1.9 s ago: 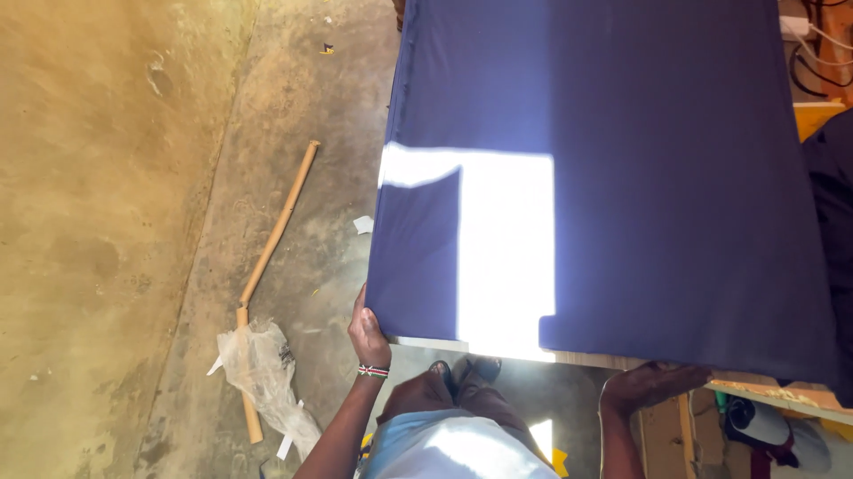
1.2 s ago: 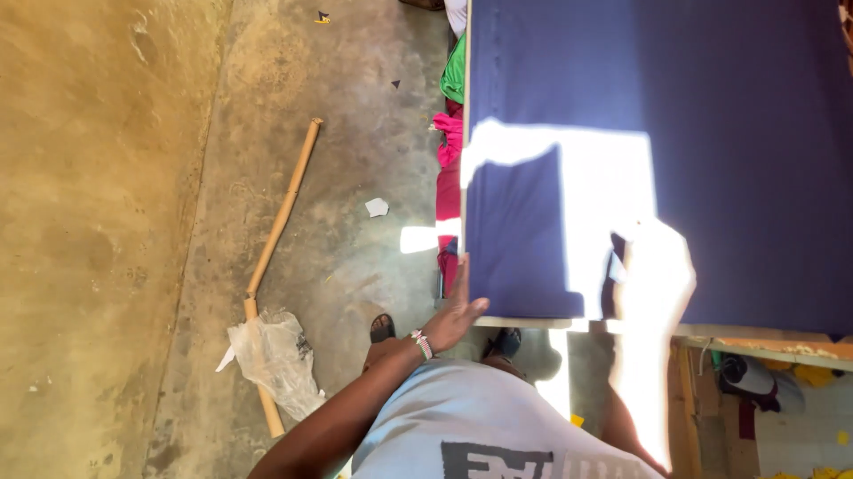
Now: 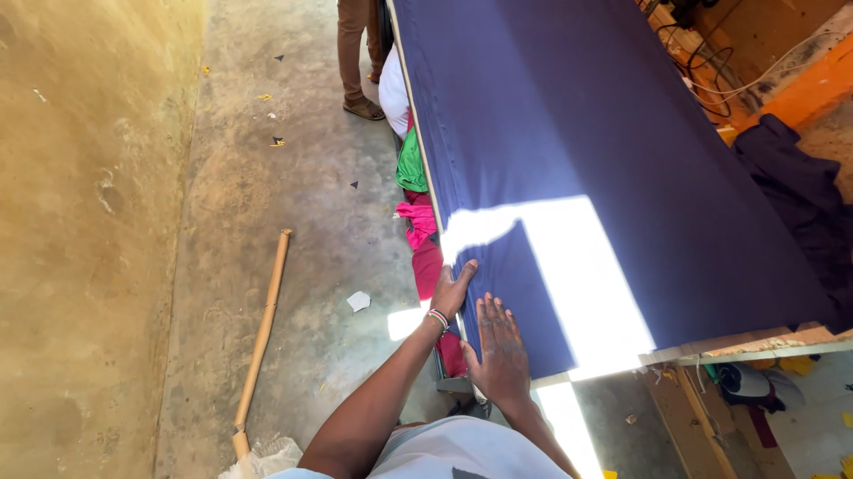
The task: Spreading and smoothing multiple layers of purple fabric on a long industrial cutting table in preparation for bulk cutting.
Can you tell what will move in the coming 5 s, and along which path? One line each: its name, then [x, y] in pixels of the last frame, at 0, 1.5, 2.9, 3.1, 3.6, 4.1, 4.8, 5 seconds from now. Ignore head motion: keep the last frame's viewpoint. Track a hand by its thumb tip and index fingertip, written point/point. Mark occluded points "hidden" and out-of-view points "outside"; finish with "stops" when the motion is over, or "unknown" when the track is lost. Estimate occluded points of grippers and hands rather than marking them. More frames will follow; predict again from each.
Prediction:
purple fabric sheet: hidden hidden hidden hidden hidden [313, 190] [289, 315] [304, 317]
left hand: [474, 260]/[458, 265] [457, 315]/[473, 319] [369, 400]/[379, 398] [356, 414]/[365, 414] [317, 372]/[324, 386] [356, 232]/[353, 233] [227, 430]/[234, 407] [217, 440]/[234, 418]
right hand: [463, 340]/[480, 300] [476, 341]/[495, 303] [406, 445]/[411, 406] [390, 458]/[392, 420] [365, 379]/[363, 352] [351, 220]/[337, 227] [398, 456]/[394, 453] [412, 458]/[404, 434]

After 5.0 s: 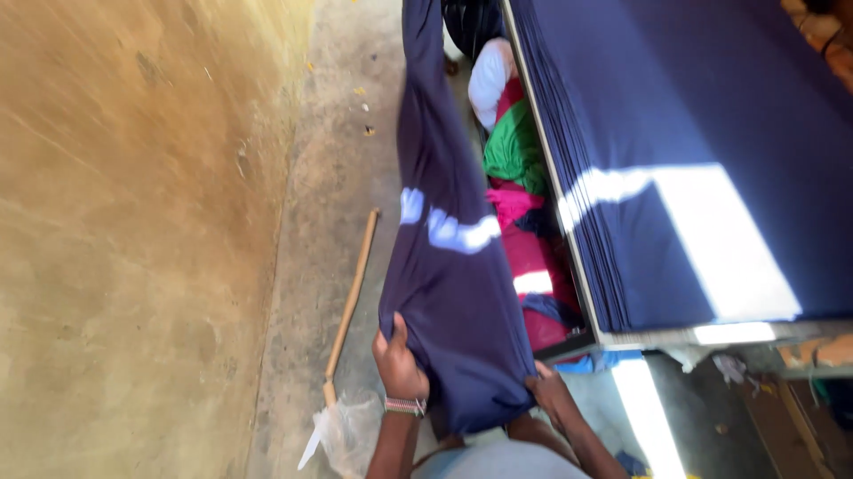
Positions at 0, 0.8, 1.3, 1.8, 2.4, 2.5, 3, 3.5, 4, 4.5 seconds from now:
purple fabric sheet: [446, 239] [444, 203] [460, 188] [482, 212] [463, 194] [468, 204] [497, 222] [511, 211] [524, 202] [522, 207]
left hand: [397, 313]/[404, 303] [418, 297]/[398, 295] [478, 275]/[473, 279] [470, 305]/[466, 290] [484, 273]/[488, 270] [483, 273]/[487, 271] [504, 309]/[499, 301] [507, 293]/[507, 295] [527, 300]/[531, 303] [514, 311]/[519, 308]
right hand: [526, 386]/[516, 367] [517, 369]/[526, 370] [496, 375]/[509, 373] [555, 331]/[561, 324] [518, 322]/[514, 314] [528, 311]/[521, 303] [540, 323]/[543, 319] [548, 316]/[554, 309] [552, 324]/[551, 319] [535, 334]/[530, 330]

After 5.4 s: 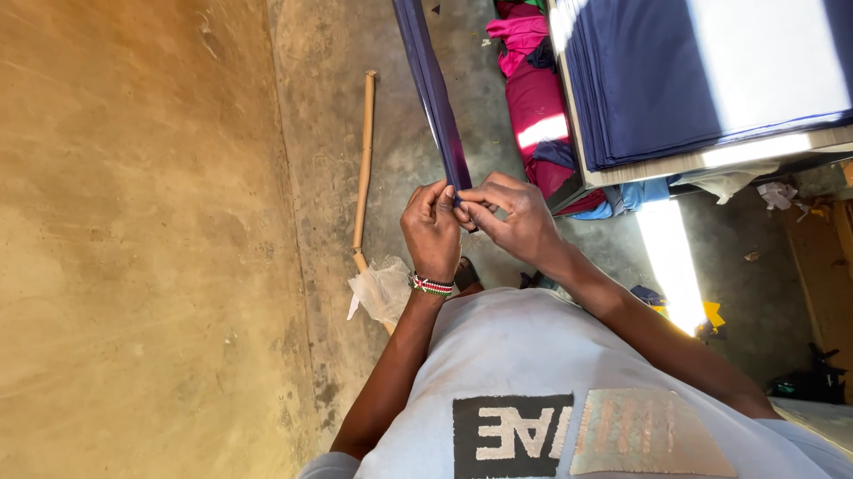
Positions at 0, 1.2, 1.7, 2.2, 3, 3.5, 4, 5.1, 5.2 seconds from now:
purple fabric sheet: [433, 100] hidden outside outside outside outside outside outside outside
right hand: [466, 203]/[460, 198] [441, 80]/[454, 89] [438, 148]/[432, 148] outside/[851, 1] outside unknown

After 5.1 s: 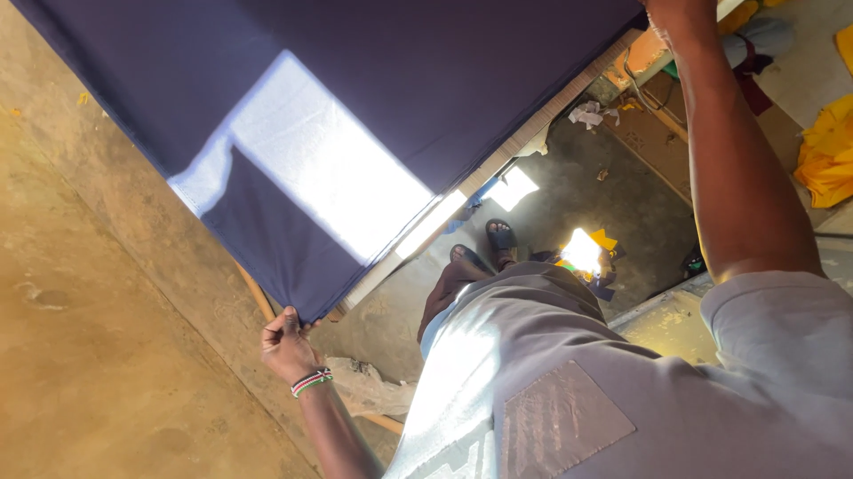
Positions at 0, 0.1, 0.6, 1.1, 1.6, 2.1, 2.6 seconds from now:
purple fabric sheet: [327, 106] [314, 96] [316, 62] outside outside outside outside
left hand: [286, 309]/[288, 317] [289, 314]/[287, 325] [289, 231]/[260, 234] [626, 40]/outside outside outside outside
right hand: [601, 30]/[610, 32] [611, 24]/[621, 27] outside outside outside outside outside

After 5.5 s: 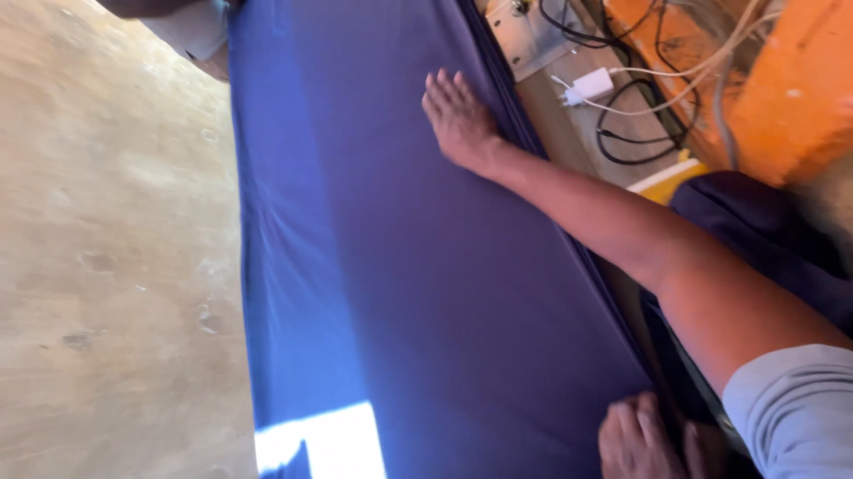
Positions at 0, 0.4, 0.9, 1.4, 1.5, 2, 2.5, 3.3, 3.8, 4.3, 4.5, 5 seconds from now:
purple fabric sheet: [420, 246] [414, 286] [409, 346] [510, 413] [508, 432] [443, 465] [421, 439] [409, 407] [394, 404] [383, 394] [387, 393] [366, 419]
left hand: [688, 423]/[647, 393] [712, 475]/[655, 407] outside/[688, 420] outside outside outside outside outside outside outside outside outside
right hand: [449, 115]/[435, 85] [486, 166]/[503, 125] [511, 279]/[525, 231] [563, 462]/[579, 405] outside/[592, 437] outside outside outside outside outside outside outside

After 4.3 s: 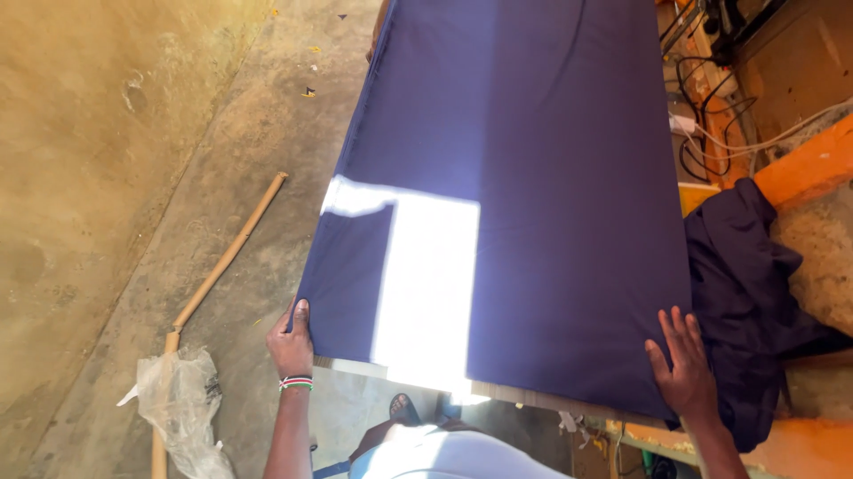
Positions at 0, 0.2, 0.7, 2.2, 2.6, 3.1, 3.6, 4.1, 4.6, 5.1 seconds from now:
purple fabric sheet: [504, 200] [505, 202] [493, 207] [484, 212] [493, 197] [489, 206] [458, 219] [453, 214] [459, 196] [459, 196]
left hand: [302, 302]/[299, 298] [302, 305]/[300, 299] [283, 310]/[287, 295] [279, 315]/[277, 289] [270, 315]/[273, 288] [271, 317]/[275, 289] [264, 317]/[270, 289] [265, 328]/[278, 312] [229, 366]/[238, 364] [199, 421]/[206, 426]
right hand: [652, 346]/[662, 313] [651, 346]/[661, 313] [531, 329]/[543, 311] [433, 317]/[457, 295] [474, 327]/[497, 311] [461, 337]/[487, 323] [280, 330]/[313, 304] [231, 364]/[258, 329] [238, 437]/[247, 422] [289, 439]/[298, 432]

